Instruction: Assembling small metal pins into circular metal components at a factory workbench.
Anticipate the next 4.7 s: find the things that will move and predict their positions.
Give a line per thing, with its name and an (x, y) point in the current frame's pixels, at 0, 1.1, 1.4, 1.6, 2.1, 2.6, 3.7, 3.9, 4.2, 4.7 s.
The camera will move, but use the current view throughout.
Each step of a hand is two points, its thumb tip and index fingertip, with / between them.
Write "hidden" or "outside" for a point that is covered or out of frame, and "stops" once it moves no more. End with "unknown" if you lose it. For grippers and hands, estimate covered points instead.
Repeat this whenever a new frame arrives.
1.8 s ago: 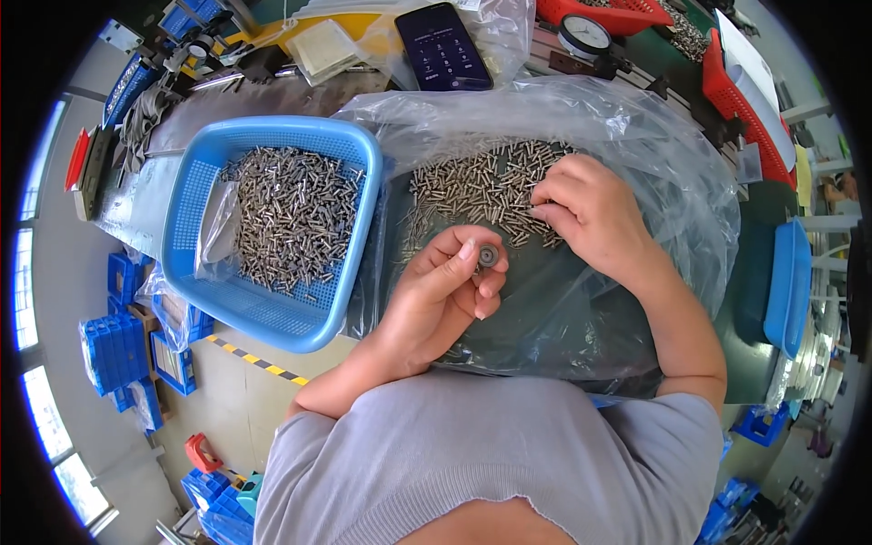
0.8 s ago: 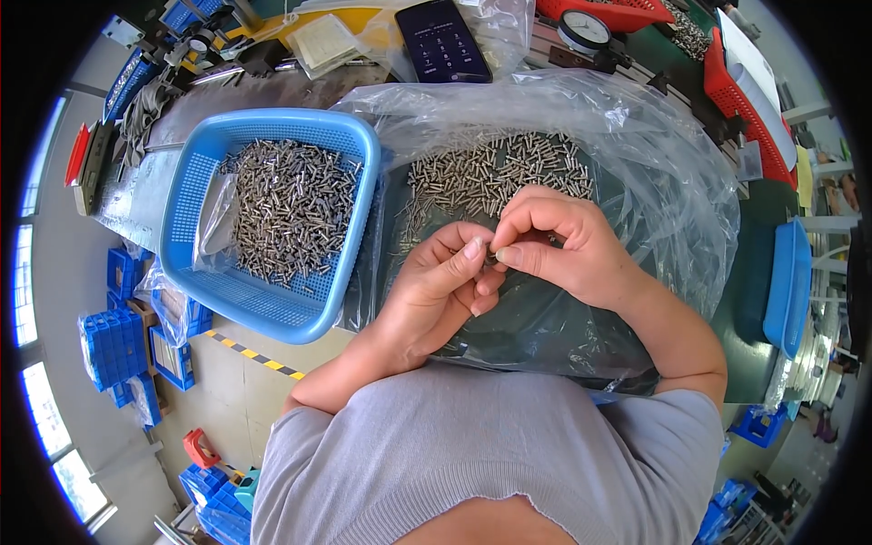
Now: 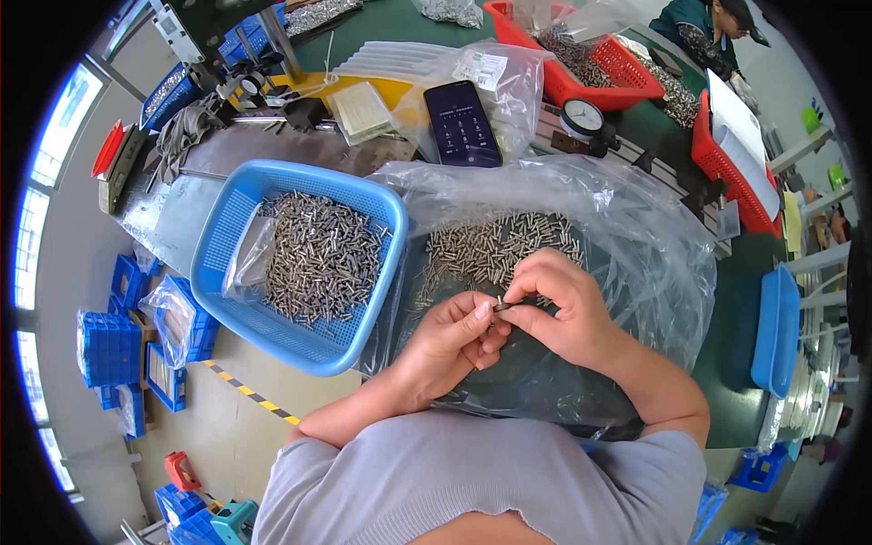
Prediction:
round metal component: (496, 307) (478, 304) (486, 302) (488, 307) (489, 307) (490, 310) (484, 302) (486, 304) (492, 310) (493, 308)
small metal pin: hidden hidden (503, 293) (495, 302) (495, 306) (493, 309) hidden hidden hidden hidden
small metal pin: hidden hidden hidden hidden hidden hidden hidden (513, 295) (498, 307) (499, 304)
left hand: (484, 300)/(501, 307) (458, 289)/(488, 289) (468, 292)/(489, 290) (472, 294)/(491, 291) (475, 294)/(491, 297) (478, 300)/(493, 309) (465, 290)/(491, 288) (470, 292)/(492, 293) (479, 295)/(495, 299) (481, 299)/(495, 304)
right hand: (511, 314)/(520, 300) (509, 290)/(516, 279) (513, 293)/(514, 287) (504, 298)/(501, 296) (507, 306)/(509, 301) (499, 311)/(507, 295) (524, 304)/(529, 295) (527, 299)/(530, 292) (507, 307)/(512, 301) (505, 312)/(511, 296)

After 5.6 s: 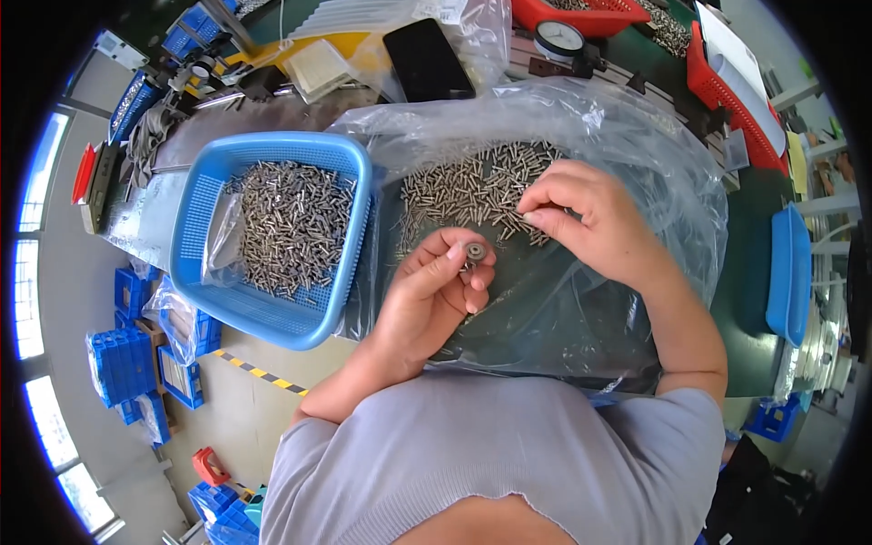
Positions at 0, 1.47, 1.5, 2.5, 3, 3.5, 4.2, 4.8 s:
round metal component: (474, 252) (487, 264) (485, 266) (482, 260) (481, 264) (476, 254) stops
small metal pin: (520, 215) (491, 261) (488, 265) hidden hidden hidden hidden hidden
left hand: (456, 245)/(478, 240) (471, 253)/(491, 257) (471, 253)/(492, 256) (464, 248)/(484, 249) (469, 254)/(486, 259) (456, 244)/(481, 242) stops
right hand: (535, 220)/(534, 208) (499, 271)/(502, 254) (500, 272)/(501, 256) (495, 256)/(499, 249) (486, 269)/(494, 251) (521, 236)/(525, 226) (508, 239)/(514, 226) (520, 225)/(514, 220)

